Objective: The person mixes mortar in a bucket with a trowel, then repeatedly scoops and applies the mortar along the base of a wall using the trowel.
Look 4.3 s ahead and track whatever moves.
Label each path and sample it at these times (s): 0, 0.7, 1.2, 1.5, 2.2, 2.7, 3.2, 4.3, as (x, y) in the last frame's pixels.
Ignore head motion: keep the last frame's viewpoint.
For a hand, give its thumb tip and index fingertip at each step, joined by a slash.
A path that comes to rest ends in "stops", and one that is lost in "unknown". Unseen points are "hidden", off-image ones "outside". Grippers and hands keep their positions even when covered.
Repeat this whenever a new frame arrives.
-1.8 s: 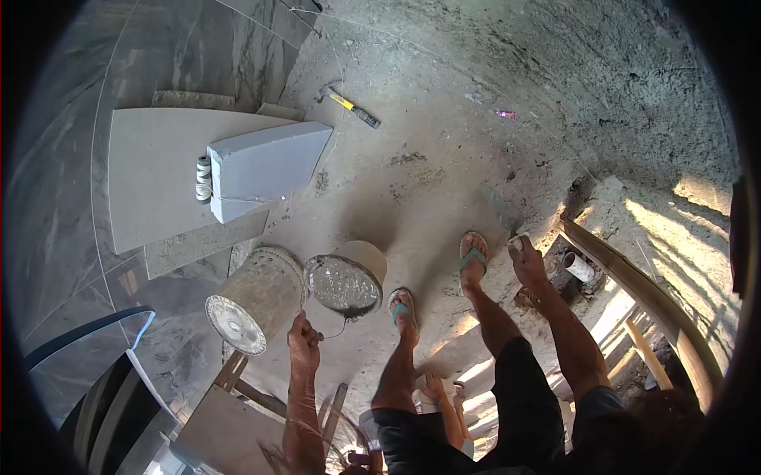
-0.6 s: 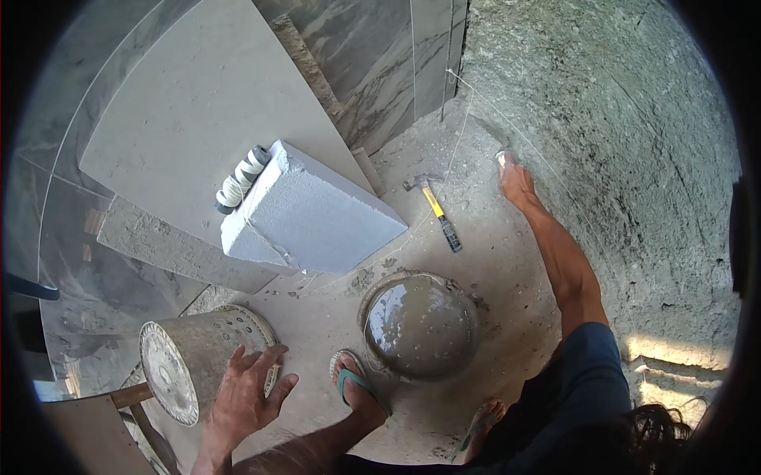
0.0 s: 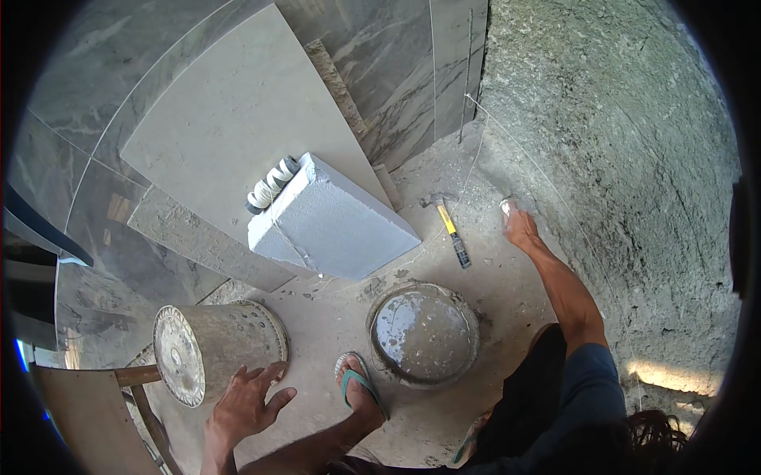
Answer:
pointed steel trowel: (502, 194) (545, 259) (561, 277) (538, 289) (471, 349) (437, 365) (447, 348) (520, 173)
left hand: (295, 393)/(282, 367) (307, 377)/(291, 343) (350, 343)/(308, 304) (370, 296)/(338, 290) (377, 290)/(378, 312) (361, 299)/(369, 317) (351, 301)/(359, 327) (349, 307)/(360, 327)
right hand: (508, 212)/(514, 205) (543, 290)/(551, 277) (564, 316)/(571, 301) (559, 321)/(564, 307) (491, 362)/(504, 360) (450, 376)/(462, 384) (481, 366)/(490, 375) (517, 202)/(523, 189)

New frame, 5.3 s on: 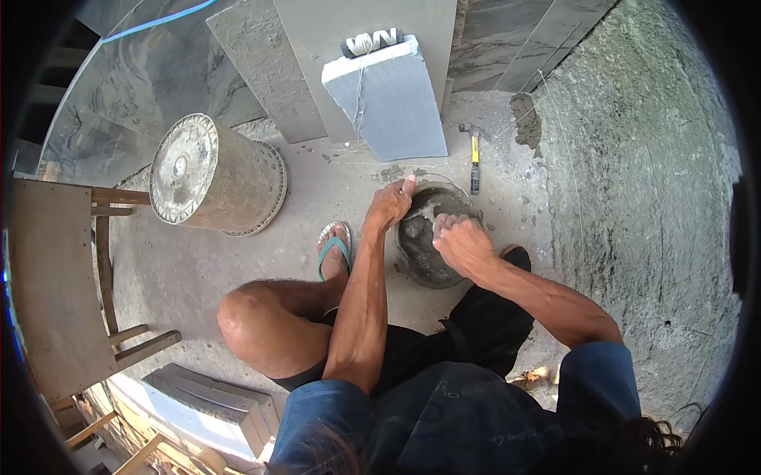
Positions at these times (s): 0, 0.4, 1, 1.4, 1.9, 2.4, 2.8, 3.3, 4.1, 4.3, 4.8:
small mortar bucket with wire handle: (433, 236) (438, 234) (433, 238) (430, 232) (424, 232) (417, 230) (426, 232) (444, 238) (438, 243) stops
pointed steel trowel: (433, 218) (472, 204) (428, 263) (431, 257) (529, 171) (532, 135) (548, 174) (478, 212) (471, 236) (457, 240) (448, 263)
left hand: (414, 176)/(403, 185) (405, 178)/(402, 188) (402, 187)/(400, 192) (382, 185)/(386, 204) (366, 188)/(371, 209) (364, 187)/(368, 209) (374, 186)/(375, 207) (420, 177)/(417, 193) (421, 192)/(422, 211) (418, 196)/(421, 215) (415, 192)/(416, 211)
right hand: (451, 243)/(452, 229) (483, 231)/(489, 216) (437, 277)/(444, 286) (451, 274)/(449, 288) (531, 190)/(523, 191) (525, 159)/(541, 141) (533, 199)/(546, 189) (488, 240)/(491, 231) (477, 245)/(489, 244) (466, 251)/(476, 250) (470, 303)/(475, 287)

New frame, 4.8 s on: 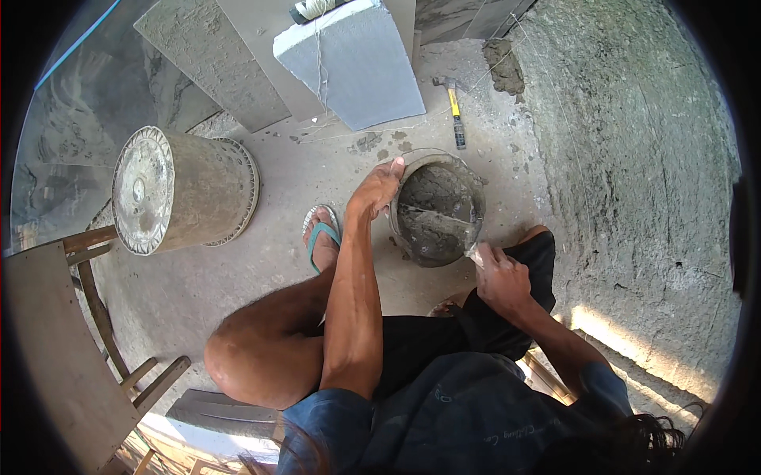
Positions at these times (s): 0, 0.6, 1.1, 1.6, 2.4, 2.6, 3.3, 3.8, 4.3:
small mortar bucket with wire handle: (436, 210) (441, 214) (433, 206) (414, 206) (441, 202) (445, 206) (442, 213) (436, 208) (431, 205)
pointed steel trowel: (453, 228) (441, 238) (440, 243) (530, 132) (537, 172) (491, 208) (460, 241) (443, 248) (462, 229)
left hand: (404, 157)/(408, 176) (408, 161)/(411, 178) (387, 157)/(392, 172) (359, 160)/(369, 172) (406, 143)/(403, 170) (417, 143)/(414, 173) (408, 159)/(402, 182) (396, 155)/(393, 180) (384, 150)/(389, 174)
right hand: (483, 268)/(486, 250) (447, 258)/(454, 262) (458, 267)/(463, 276) (535, 157)/(533, 156) (540, 212)/(544, 204) (515, 243)/(522, 230) (471, 254)/(473, 258) (461, 270)/(463, 271) (484, 252)/(481, 260)

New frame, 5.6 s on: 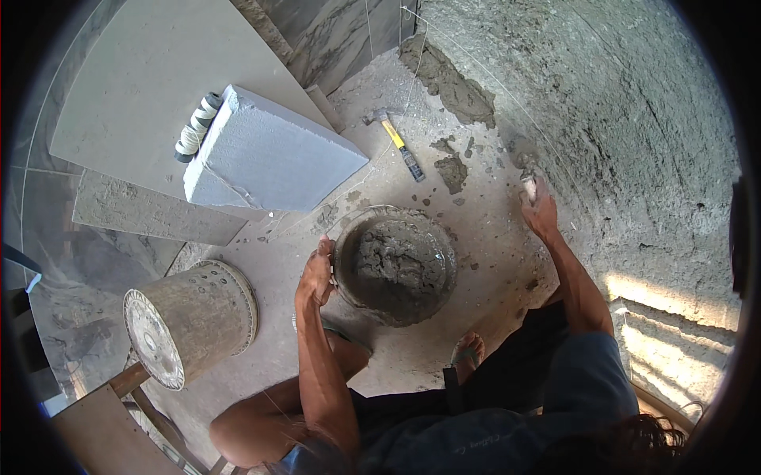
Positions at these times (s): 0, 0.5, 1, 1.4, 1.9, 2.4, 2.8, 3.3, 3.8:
small mortar bucket with wire handle: (395, 266) (394, 266) (392, 265) (383, 266) (404, 260) (407, 254) (421, 261) (418, 265) (412, 270)
pointed steel trowel: (522, 158) (460, 209) (459, 181) (512, 163) (549, 205) (525, 207) (456, 236) (461, 233) (435, 273)
left hand: (319, 237)/(341, 249) (321, 237)/(339, 246) (318, 236)/(335, 246) (312, 236)/(336, 251) (324, 224)/(332, 236) (364, 192)/(365, 208) (421, 191)/(398, 198) (411, 199)/(392, 212) (415, 205)/(398, 217)
right hand: (524, 192)/(529, 182) (483, 223)/(487, 224) (479, 188)/(480, 206) (520, 185)/(523, 192) (530, 227)/(541, 213) (528, 251)/(538, 237) (464, 265)/(470, 245) (469, 270)/(477, 257) (450, 296)/(464, 288)

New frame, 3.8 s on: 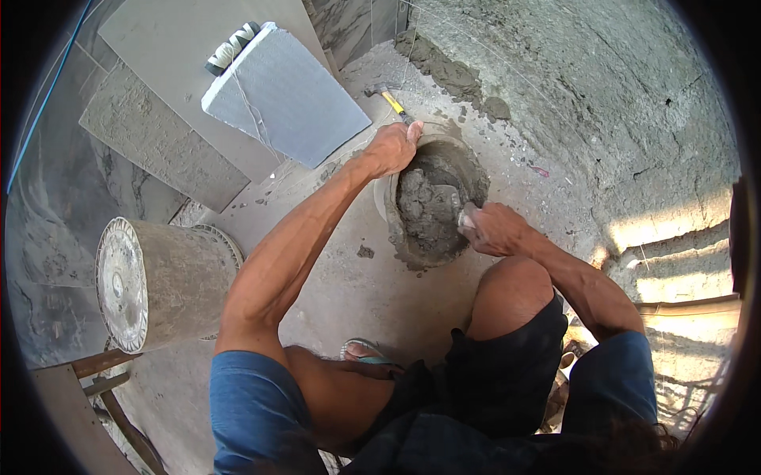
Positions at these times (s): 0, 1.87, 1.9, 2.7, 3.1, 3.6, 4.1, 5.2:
small mortar bucket with wire handle: (430, 199) (412, 195) (415, 193) (401, 194) (428, 189) (446, 202) (444, 206) (448, 217)
pointed steel trowel: (453, 207) (468, 201) (474, 193) (518, 117) (542, 144) (467, 186) (478, 179) (454, 262)
left hand: (430, 123)/(412, 148) (357, 130)/(356, 161) (352, 132)/(352, 163) (342, 133)/(342, 162) (385, 116)/(380, 143) (441, 128)/(429, 148) (431, 132)/(420, 154) (453, 156)/(442, 176)
right hand: (472, 228)/(484, 222) (488, 217)/(496, 232) (496, 209)/(502, 225) (521, 149)/(522, 142) (542, 177)/(545, 169) (480, 211)/(490, 209) (478, 211)/(494, 203) (456, 268)/(463, 277)

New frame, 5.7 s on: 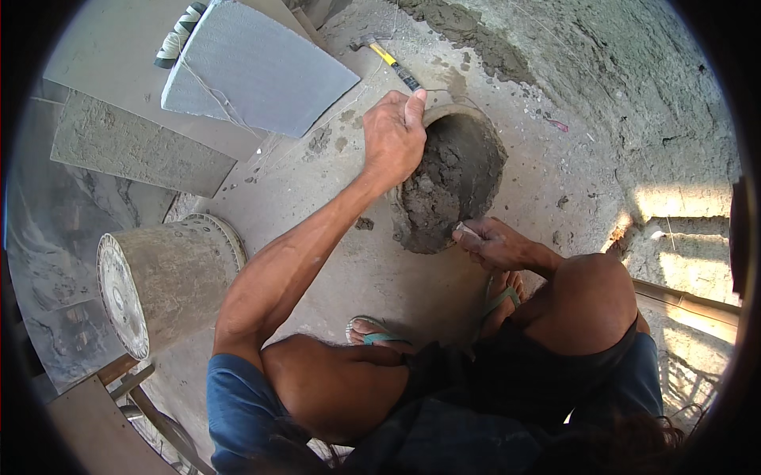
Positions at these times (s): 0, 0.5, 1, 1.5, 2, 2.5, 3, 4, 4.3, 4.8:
small mortar bucket with wire handle: (447, 176) (440, 165) (426, 159) (416, 153) (416, 154) (412, 156) (406, 158) (422, 157) (417, 156) (446, 165)
pointed steel trowel: (451, 224) (470, 205) (555, 99) (558, 103) (589, 123) (590, 153) (591, 194) (596, 176) (538, 171) (485, 123)
left hand: (421, 94)/(414, 121) (391, 80)/(386, 110) (373, 75)/(363, 101) (369, 67)/(357, 99) (361, 70)/(348, 107) (362, 72)/(346, 106) (356, 74)/(336, 110) (362, 76)/(354, 110) (359, 79)/(353, 110) (417, 78)/(406, 111)
right hand: (456, 232)/(470, 251) (496, 211)/(502, 236) (568, 127)/(564, 126) (570, 139)/(573, 120) (598, 158)/(604, 145) (590, 190)/(594, 181) (599, 229)/(608, 218) (585, 207)/(594, 199) (554, 212)/(560, 200) (514, 164)/(511, 132)

